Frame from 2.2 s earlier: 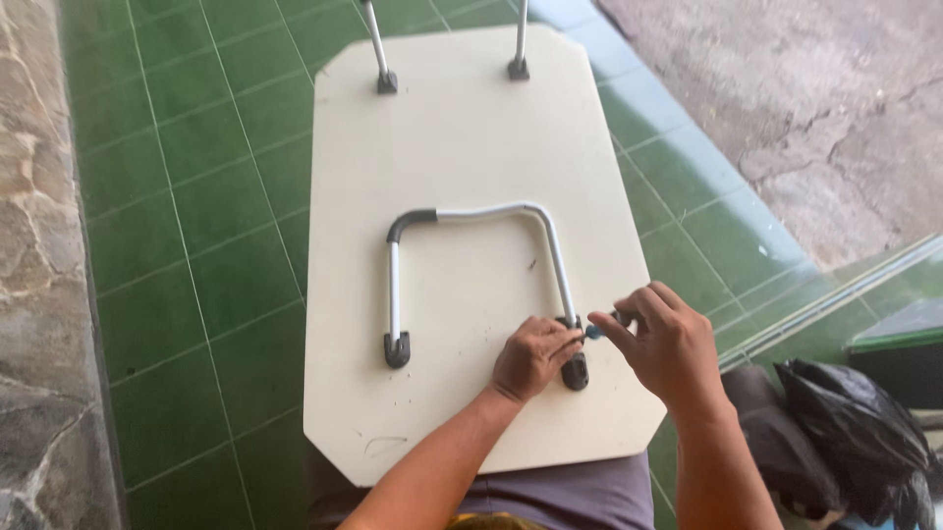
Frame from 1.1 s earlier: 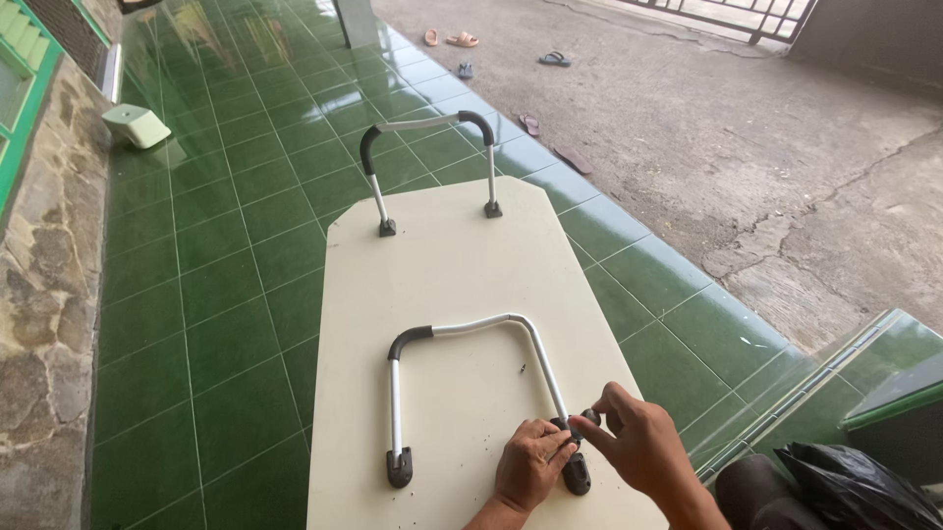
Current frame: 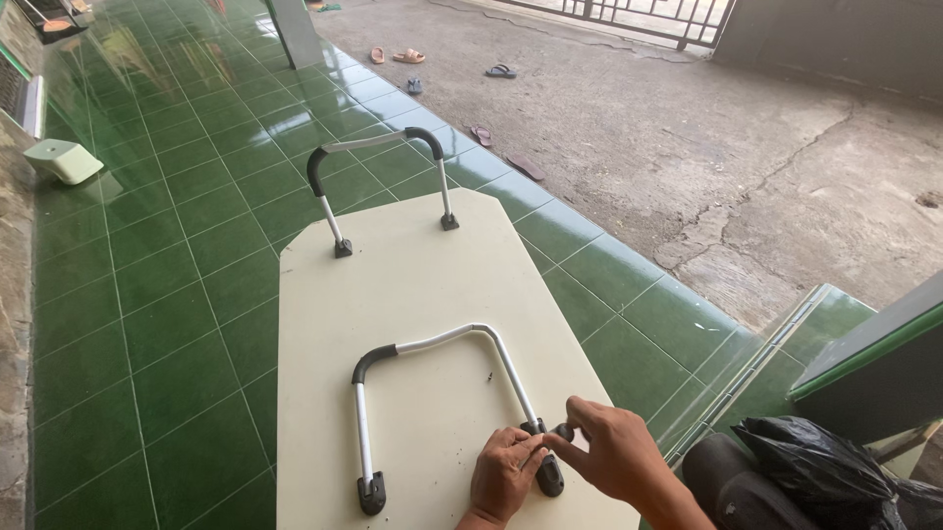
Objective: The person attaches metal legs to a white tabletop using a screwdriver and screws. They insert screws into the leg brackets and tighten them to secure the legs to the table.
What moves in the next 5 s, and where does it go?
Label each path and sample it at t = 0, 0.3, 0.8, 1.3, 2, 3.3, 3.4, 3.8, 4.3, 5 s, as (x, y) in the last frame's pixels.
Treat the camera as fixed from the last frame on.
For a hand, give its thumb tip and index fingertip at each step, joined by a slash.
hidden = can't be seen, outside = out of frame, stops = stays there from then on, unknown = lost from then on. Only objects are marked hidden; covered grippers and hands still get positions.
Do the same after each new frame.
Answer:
right hand: (553, 440)/(579, 435) (560, 428)/(574, 417) (543, 433)/(568, 428) (543, 435)/(577, 430) (549, 440)/(560, 419) (549, 438)/(555, 421) (547, 436)/(566, 422) (547, 445)/(551, 426) (546, 454)/(545, 419) (546, 439)/(557, 417)

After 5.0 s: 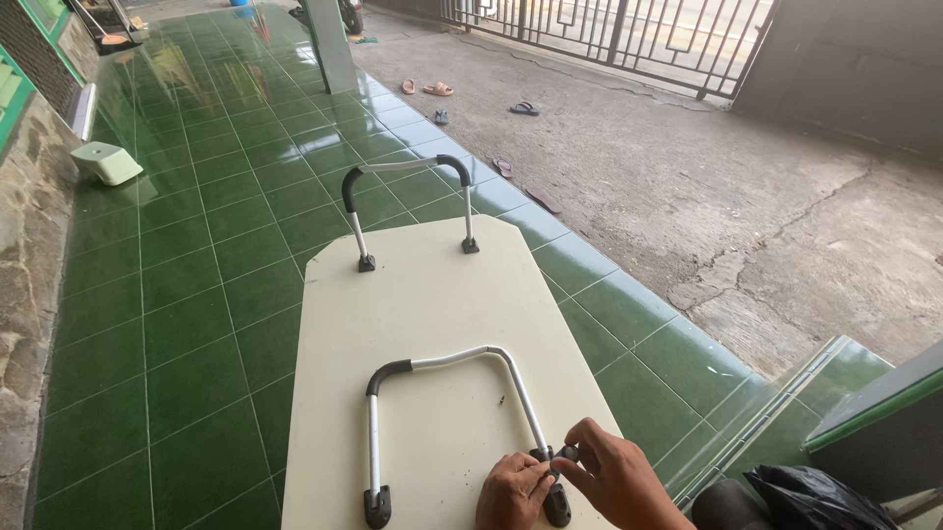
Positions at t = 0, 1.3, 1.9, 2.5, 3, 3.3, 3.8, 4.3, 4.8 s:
right hand: (557, 463)/(568, 441) (555, 475)/(544, 453) (551, 480)/(566, 455) (551, 476)/(570, 449) (544, 472)/(565, 456) (546, 474)/(548, 456) (557, 473)/(559, 452) (558, 472)/(557, 444) (559, 471)/(557, 438)

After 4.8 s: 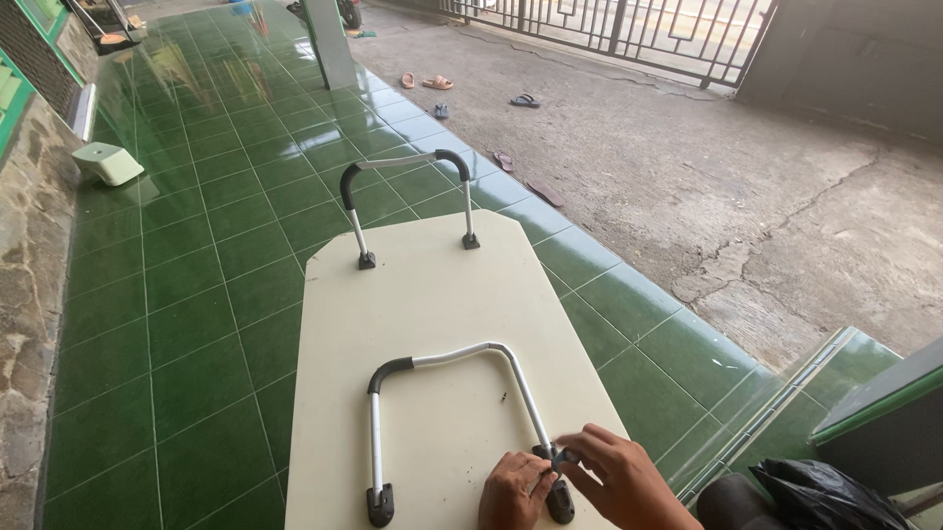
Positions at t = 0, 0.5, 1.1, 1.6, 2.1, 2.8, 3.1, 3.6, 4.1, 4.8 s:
right hand: (561, 468)/(559, 436) (563, 467)/(561, 435) (561, 461)/(562, 442) stops

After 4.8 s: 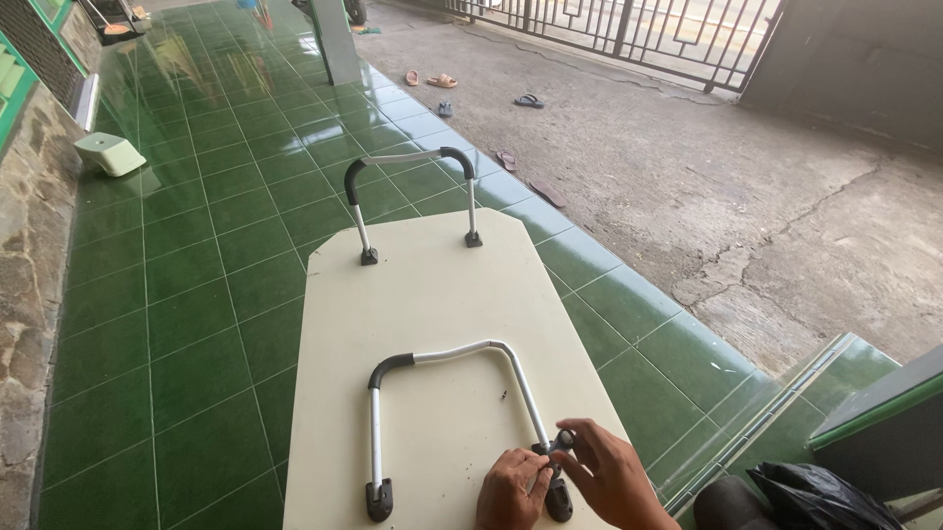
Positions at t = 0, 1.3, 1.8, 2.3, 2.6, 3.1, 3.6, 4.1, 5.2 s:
blue-handled screwdriver: (560, 448) (570, 450) (586, 450) (587, 448) (577, 451) (564, 443) (541, 446) (539, 448) (561, 434)
small dark screw: hidden hidden hidden (537, 460) (529, 461) (504, 470) (504, 470) (504, 470) hidden
small dark screw: hidden hidden hidden hidden (503, 459) (481, 452) (471, 452) (472, 453) (517, 446)
left hand: (548, 470)/(546, 462) (538, 480)/(531, 449) (515, 485)/(515, 461) (504, 481)/(500, 461) (499, 462)/(494, 459) (477, 455)/(480, 447) (465, 455)/(469, 446) (466, 456)/(471, 447) (526, 449)/(526, 444)
right hand: (557, 455)/(564, 425) (563, 458)/(576, 437) (594, 445)/(605, 429) (608, 445)/(617, 430) (599, 447)/(608, 433) (607, 442)/(602, 431) (586, 448)/(584, 436) (582, 449)/(581, 435) (587, 438)/(585, 413)

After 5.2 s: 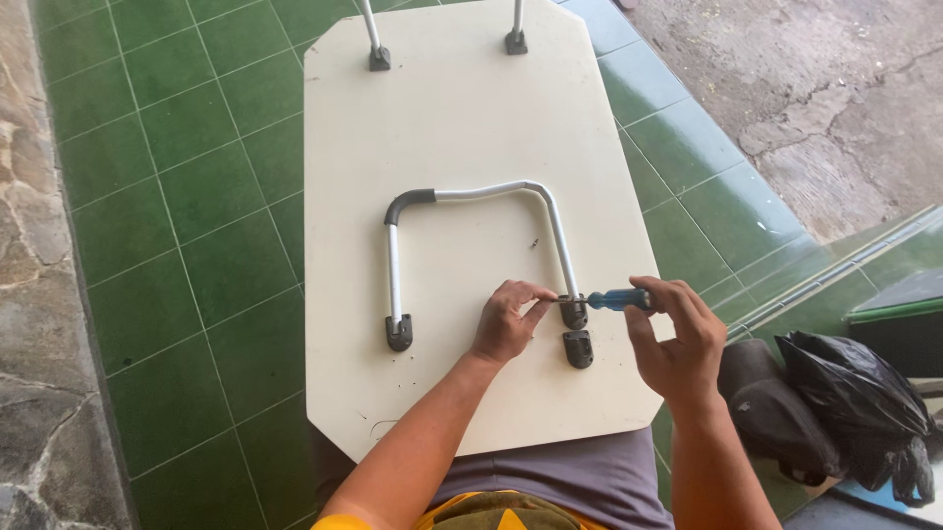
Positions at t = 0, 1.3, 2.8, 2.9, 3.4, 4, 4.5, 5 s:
blue-handled screwdriver: (601, 299) (601, 281) (589, 287) (594, 284) (587, 280) (585, 274) (594, 283) (591, 285)
small dark screw: (542, 300) (563, 293) (561, 294) (562, 294) (564, 294) (563, 292) hidden hidden
right hand: (632, 306)/(636, 279) (616, 277)/(625, 256) (596, 294)/(608, 275) (600, 293)/(616, 277) (586, 292)/(600, 270) (578, 280)/(593, 260) (587, 283)/(615, 286) (589, 286)/(593, 264)

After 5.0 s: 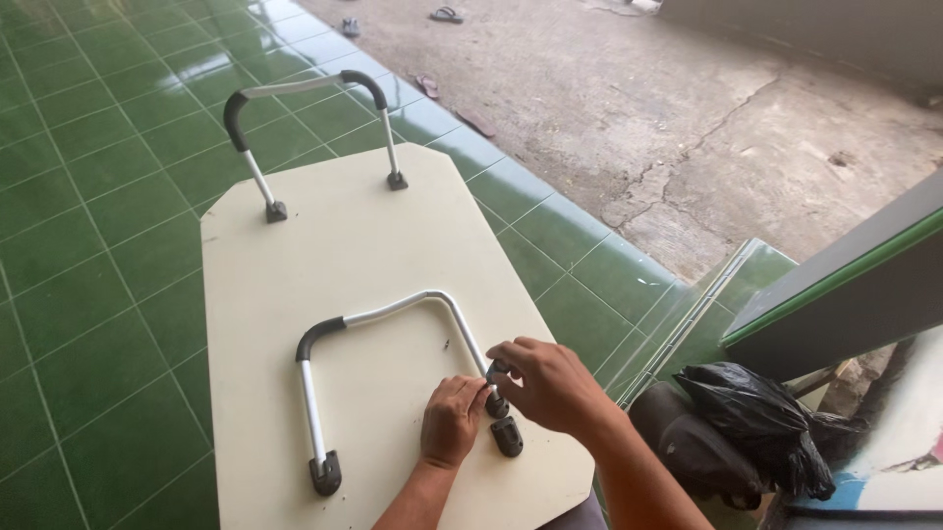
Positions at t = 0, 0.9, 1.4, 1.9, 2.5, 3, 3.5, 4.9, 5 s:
right hand: (493, 375)/(493, 354) (483, 360)/(517, 352) (478, 366)/(503, 350) (489, 369)/(515, 358) (484, 376)/(502, 355) (493, 370)/(531, 367) (482, 387)/(502, 367) (480, 382)/(492, 359) (484, 387)/(479, 360)

